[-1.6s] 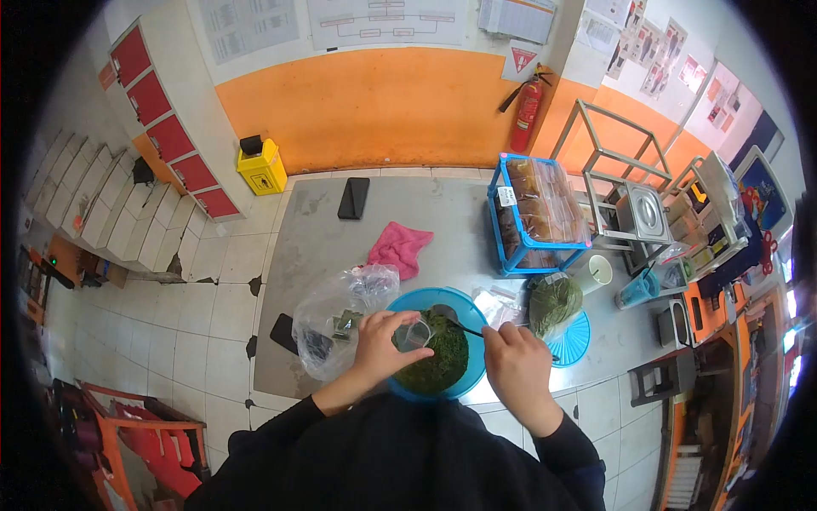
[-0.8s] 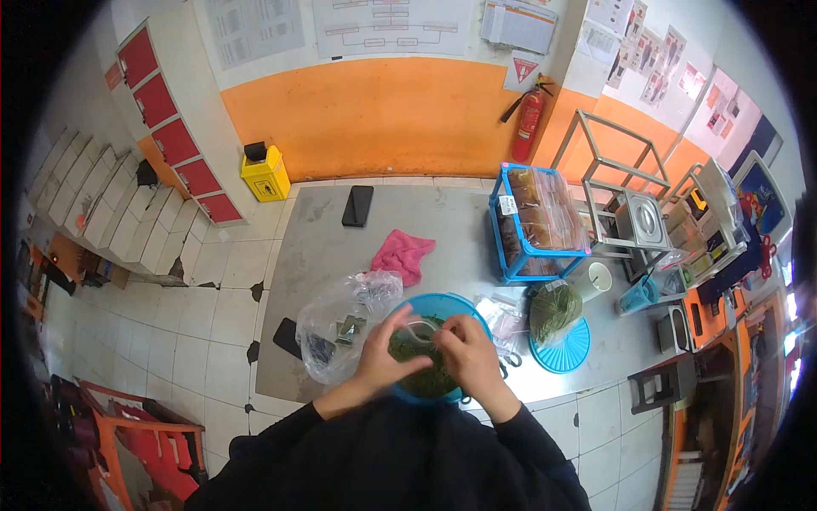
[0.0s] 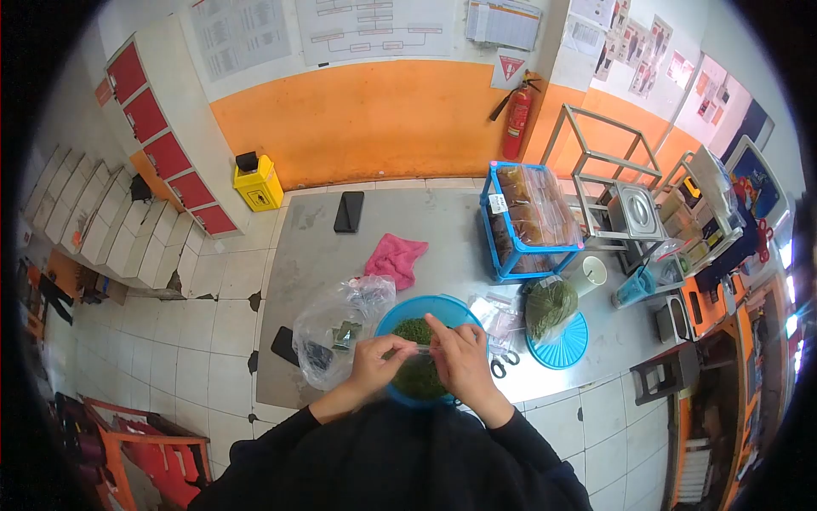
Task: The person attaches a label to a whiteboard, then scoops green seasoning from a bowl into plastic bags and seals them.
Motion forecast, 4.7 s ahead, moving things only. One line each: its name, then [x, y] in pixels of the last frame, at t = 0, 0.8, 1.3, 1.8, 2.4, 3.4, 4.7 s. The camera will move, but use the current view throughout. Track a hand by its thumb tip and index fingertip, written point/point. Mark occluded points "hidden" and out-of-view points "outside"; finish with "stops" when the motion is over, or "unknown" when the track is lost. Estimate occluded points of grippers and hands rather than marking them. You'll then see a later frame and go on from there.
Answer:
black long-handled spoon: [454, 377] [454, 377] [454, 377] hidden hidden hidden [450, 346]
small clear zip bag: [419, 356] [347, 336] hidden hidden hidden hidden hidden
small clear zip bag: hidden hidden [454, 329] [415, 351] [421, 337] [415, 352] [389, 331]
left hand: [412, 349]/[411, 347] [362, 335]/[356, 323] [429, 344]/[430, 326] [409, 342]/[403, 335] [417, 351]/[417, 348] [426, 369]/[420, 324] [407, 350]/[384, 310]
right hand: [438, 351]/[432, 314] [506, 335]/[517, 325] [473, 335]/[475, 334] [437, 359]/[441, 356] [422, 357]/[430, 359] [414, 376]/[417, 365] [458, 350]/[461, 348]

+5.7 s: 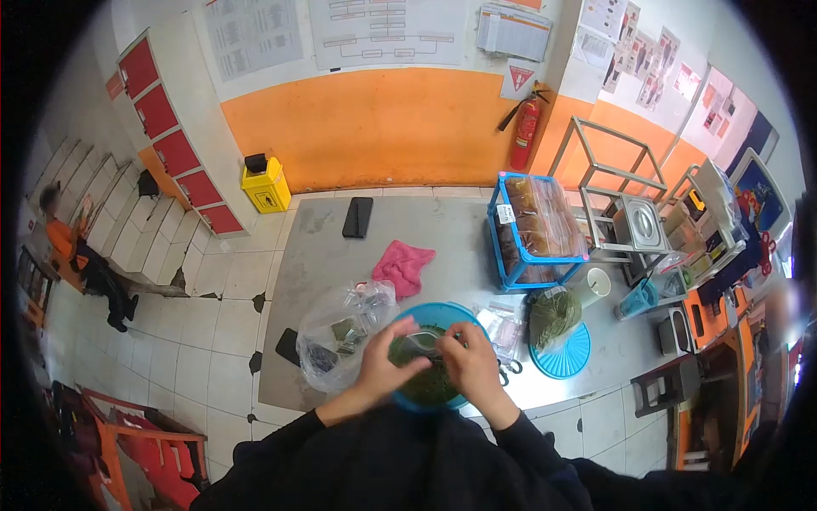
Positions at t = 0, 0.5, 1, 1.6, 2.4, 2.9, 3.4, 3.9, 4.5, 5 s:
small clear zip bag: [419, 346] [422, 352] [431, 340] [445, 336] [422, 358] [431, 365] [437, 367] [442, 363] [404, 345] [368, 332]
left hand: [426, 355]/[409, 321] [407, 342]/[409, 341] [421, 350]/[418, 313] [429, 335]/[425, 314] [408, 352]/[406, 349] [416, 356]/[416, 350] [428, 359]/[427, 353] [439, 360]/[438, 356] [388, 332]/[386, 331] [381, 345]/[379, 328]
right hand: [445, 353]/[441, 345] [446, 351]/[443, 325] [457, 331]/[465, 299] [467, 337]/[480, 307] [438, 354]/[446, 317] [453, 359]/[464, 319] [457, 357]/[467, 326] [457, 359]/[459, 327] [485, 353]/[495, 319] [506, 336]/[520, 330]

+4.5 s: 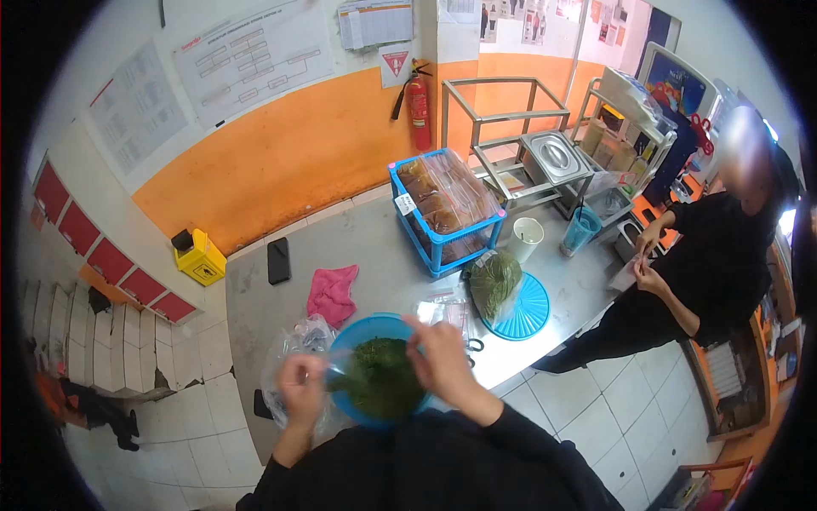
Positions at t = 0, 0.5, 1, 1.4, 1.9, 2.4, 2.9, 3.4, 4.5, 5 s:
small clear zip bag: [337, 374] [307, 372] hidden hidden hidden hidden hidden hidden hidden hidden
stack of clear zip bags: [449, 316] [449, 316] [471, 314] [503, 364] [522, 408] [501, 393] [536, 348] [596, 265] stops
crumpled clear plastic packet: [431, 313] [431, 313] hidden hidden hidden hidden [446, 289] [409, 278] [455, 285] [439, 286]
small clear zip bag: hidden hidden hidden hidden hidden hidden hidden hidden [457, 323] [424, 337]
left hand: [317, 367]/[316, 367] [324, 379]/[316, 365] [435, 369]/[437, 335] [484, 363]/[486, 358] [526, 415]/[528, 396] [499, 410]/[523, 383] [441, 308]/[438, 278] [409, 281]/[404, 266] [444, 292]/[454, 282] [421, 346]/[420, 341]
right hand: [414, 355]/[405, 321] [454, 320]/[465, 309] [480, 337]/[482, 325] [539, 400]/[545, 382] [540, 435]/[553, 427] [511, 416]/[517, 408] [554, 357]/[553, 346] [467, 329]/[473, 316] [474, 329]/[474, 327] [416, 352]/[430, 350]

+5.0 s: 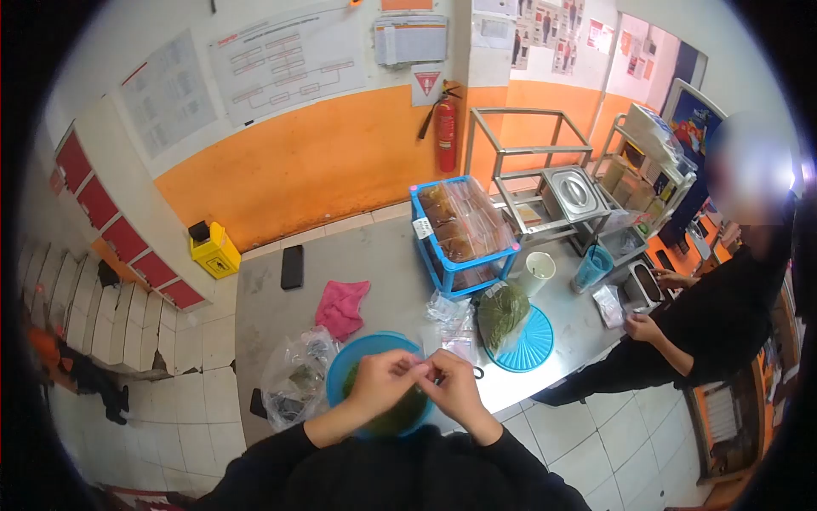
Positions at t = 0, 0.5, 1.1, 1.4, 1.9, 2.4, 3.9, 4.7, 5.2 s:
small clear zip bag: [425, 362] [377, 362] [388, 363] [371, 366] [380, 367] [374, 380] [362, 383] [359, 381] [367, 388]
left hand: [421, 370]/[421, 364] [378, 386]/[378, 377] [386, 389]/[383, 388] [383, 390]/[379, 387] [371, 379]/[358, 361] [384, 391]/[368, 354] [376, 398]/[355, 368] [374, 390]/[347, 360] [349, 382]/[354, 380]
right hand: [416, 375]/[429, 375] [384, 387]/[390, 388] [387, 393]/[394, 389] [389, 394]/[393, 391] [394, 376]/[404, 378] [370, 402]/[377, 394] [413, 375]/[415, 370] [374, 391]/[370, 384] [378, 381]/[365, 364]

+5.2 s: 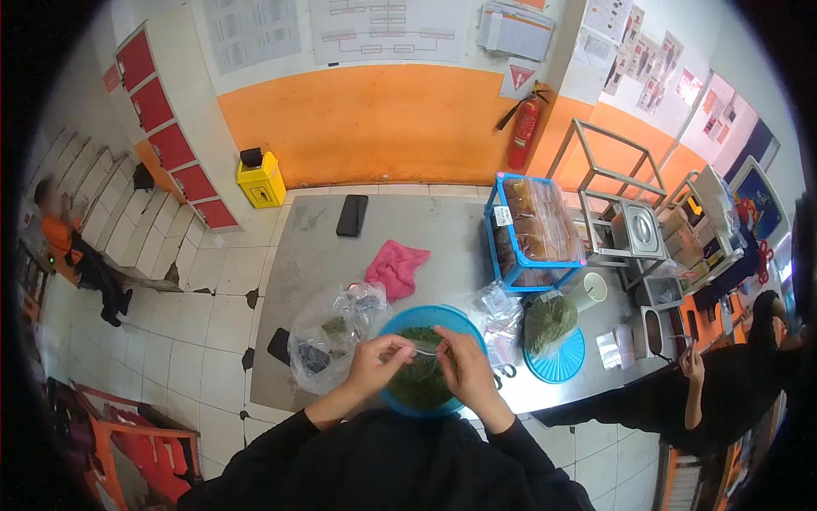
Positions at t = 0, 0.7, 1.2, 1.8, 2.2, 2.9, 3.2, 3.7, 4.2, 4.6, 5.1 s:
small clear zip bag: [423, 360] [417, 365] [406, 369] [332, 329] [339, 326] stops
small clear zip bag: hidden hidden hidden hidden [503, 339] [447, 364] [437, 375] [436, 355] [417, 369] [407, 356] [426, 375]
left hand: [407, 350]/[411, 348] [411, 359]/[412, 358] [403, 362]/[404, 360] [331, 352]/[332, 337] [407, 362]/[417, 348] [433, 358]/[447, 347] [432, 369]/[437, 359] [432, 372]/[428, 367] [413, 378]/[406, 376] [413, 380]/[405, 378] [433, 380]/[434, 344]
right hand: [442, 356]/[438, 336] [431, 364]/[433, 325] [419, 365]/[412, 332] [512, 349]/[532, 322] [501, 346]/[508, 341] [462, 373]/[460, 355] [452, 369]/[452, 356] [426, 377]/[436, 378] [419, 377]/[422, 375] [419, 375]/[422, 375] [434, 371]/[443, 374]

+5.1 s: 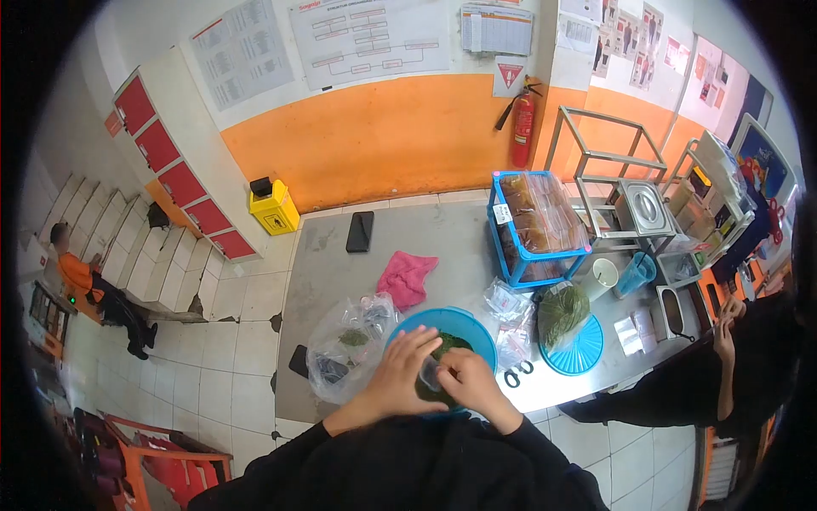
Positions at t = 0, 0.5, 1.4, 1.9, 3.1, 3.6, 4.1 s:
black long-handled spoon: hidden hidden [444, 374] [475, 345] hidden hidden hidden
small clear zip bag: [430, 374] [423, 358] [396, 337] [418, 361] [429, 359] [428, 370] [397, 358]
left hand: [437, 378]/[432, 343] [439, 372]/[425, 328] [412, 354]/[388, 316] [434, 376]/[416, 343] [414, 354]/[417, 350] [418, 359]/[417, 360] [380, 353]/[378, 351]
right hand: [439, 370]/[448, 372] [423, 377]/[428, 368] [445, 377]/[450, 377] [485, 354]/[486, 348] [451, 354]/[442, 346] [446, 359]/[438, 329] [464, 354]/[460, 319]

